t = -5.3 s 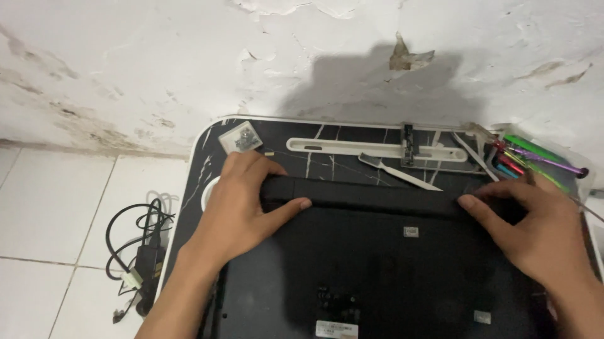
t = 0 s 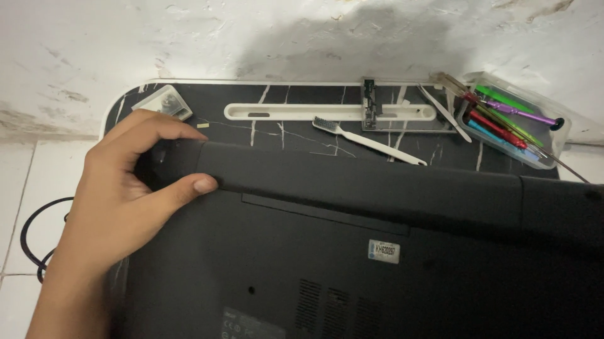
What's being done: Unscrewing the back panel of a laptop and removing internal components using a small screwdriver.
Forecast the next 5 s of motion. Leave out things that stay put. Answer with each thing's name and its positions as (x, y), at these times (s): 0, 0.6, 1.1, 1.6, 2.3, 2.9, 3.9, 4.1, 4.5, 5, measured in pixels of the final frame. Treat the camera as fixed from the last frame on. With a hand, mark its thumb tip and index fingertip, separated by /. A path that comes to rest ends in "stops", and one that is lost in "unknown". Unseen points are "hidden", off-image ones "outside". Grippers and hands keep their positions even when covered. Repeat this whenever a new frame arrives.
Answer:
black laptop: (344, 306) (342, 306) (322, 275) (303, 268) (293, 271) stops
thin black pry tool: hidden hidden hidden hidden hidden (423, 205) (383, 212) (374, 218) (438, 197) (479, 194)
left hand: (216, 185)/(200, 148) (208, 188)/(193, 149) (210, 187)/(190, 157) (210, 184)/(185, 159) (215, 184)/(188, 160) (213, 184)/(189, 161) (215, 184)/(191, 159) (215, 184)/(190, 160) (235, 186)/(221, 153) (264, 188)/(248, 159)

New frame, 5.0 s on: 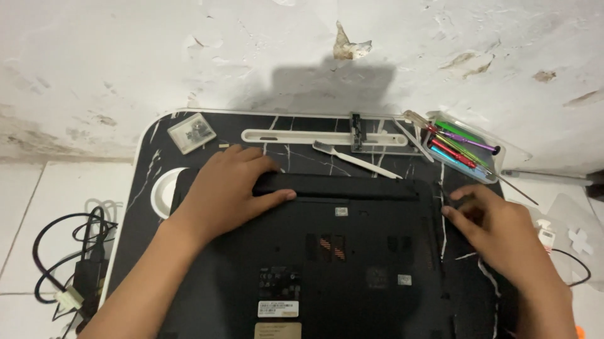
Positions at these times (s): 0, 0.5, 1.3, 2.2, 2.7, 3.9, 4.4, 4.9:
metal tweezers: (414, 140) (401, 128) (430, 199) (401, 200) (393, 209) (380, 233) (412, 227) (385, 189)
left hand: (289, 194)/(275, 172) (293, 194)/(270, 175) (293, 188)/(269, 170) (294, 190)/(272, 172) (294, 189)/(272, 170) (294, 186)/(271, 168) (273, 184)/(265, 167) (201, 198)/(208, 171)
right hand: (453, 215)/(457, 201) (411, 138)/(412, 131) (442, 211)/(425, 191) (392, 208)/(386, 212) (381, 215)/(377, 217) (374, 234)/(368, 224) (401, 228)/(397, 220) (395, 214)/(407, 218)

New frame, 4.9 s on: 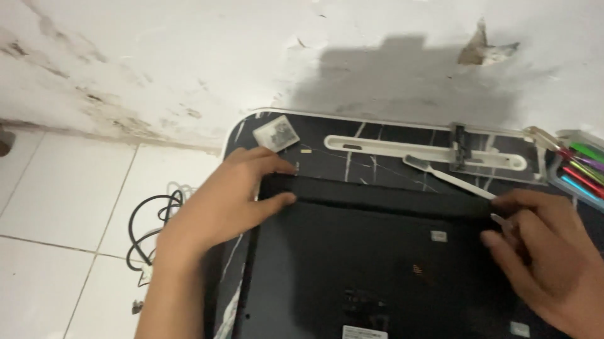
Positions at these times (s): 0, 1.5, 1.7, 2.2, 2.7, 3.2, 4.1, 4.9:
metal tweezers: (505, 223) (573, 185) (566, 171) (534, 170) (532, 175) stops
small white screw box: (277, 135) (277, 135) (277, 135) (277, 135) (277, 131) (397, 260) (417, 259) (425, 252)
small clear plastic box lid: (276, 133) (276, 133) (276, 133) (276, 133) (277, 129) (395, 252) (382, 206) (356, 221)
left hand: (283, 204)/(290, 176) (309, 205)/(297, 166) (311, 205)/(297, 174) (265, 164)/(240, 127) (276, 153)/(266, 120) (380, 280)/(393, 239) (370, 228)/(377, 182) (387, 274)/(403, 222)
right hand: (496, 249)/(516, 257) (567, 204)/(572, 181) (554, 182)/(564, 163) (536, 188)/(540, 170) (504, 180)/(512, 164) (408, 284)/(407, 232) (424, 289)/(419, 240) (438, 263)/(427, 238)

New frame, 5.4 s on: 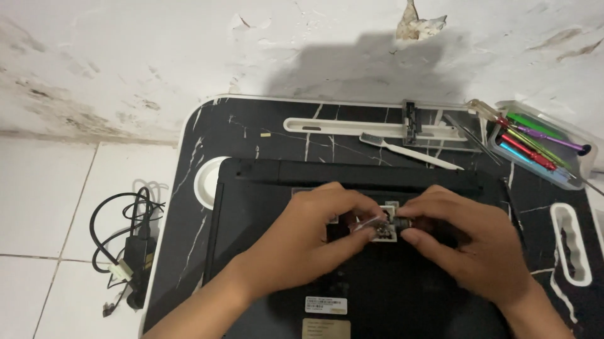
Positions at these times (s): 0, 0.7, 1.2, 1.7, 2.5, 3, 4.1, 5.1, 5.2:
tiny clear zip bag of screws: (374, 224) (378, 231) (378, 232) (382, 234) (395, 233) (407, 238) (432, 223) (419, 227) (416, 228)
small metal ring magnet: (402, 224) (409, 231) (412, 235) (410, 236) (417, 228) hidden hidden hidden hidden
left hand: (370, 235)/(379, 220) (371, 239)/(385, 218) (373, 249)/(377, 221) (376, 258)/(386, 222) (368, 244)/(377, 226) (379, 254)/(377, 229) (369, 243)/(377, 233) (381, 244)/(382, 227) (379, 240)/(382, 230)
right hand: (409, 238)/(400, 217) (424, 236)/(406, 215) (428, 235)/(410, 228) (404, 249)/(402, 238) (410, 239)/(407, 229) (426, 237)/(398, 235) (414, 229)/(411, 229) (398, 234)/(392, 234) (396, 236)/(392, 234)

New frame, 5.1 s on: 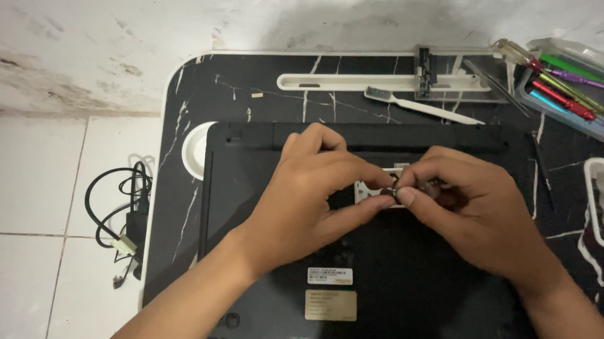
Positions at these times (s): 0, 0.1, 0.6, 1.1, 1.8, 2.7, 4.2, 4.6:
left hand: (385, 209)/(385, 190) (383, 204)/(386, 192) (380, 200)/(380, 191) (381, 206)/(385, 192) (376, 201)/(377, 196) (389, 214)/(388, 204) (378, 193)/(379, 188) (365, 190)/(365, 186)
right hand: (406, 198)/(398, 198) (403, 200)/(399, 198) (406, 198)/(405, 202) (407, 195)/(405, 199) (407, 199)/(403, 200) (400, 207)/(398, 207) (396, 196)/(391, 185) (420, 177)/(419, 173)

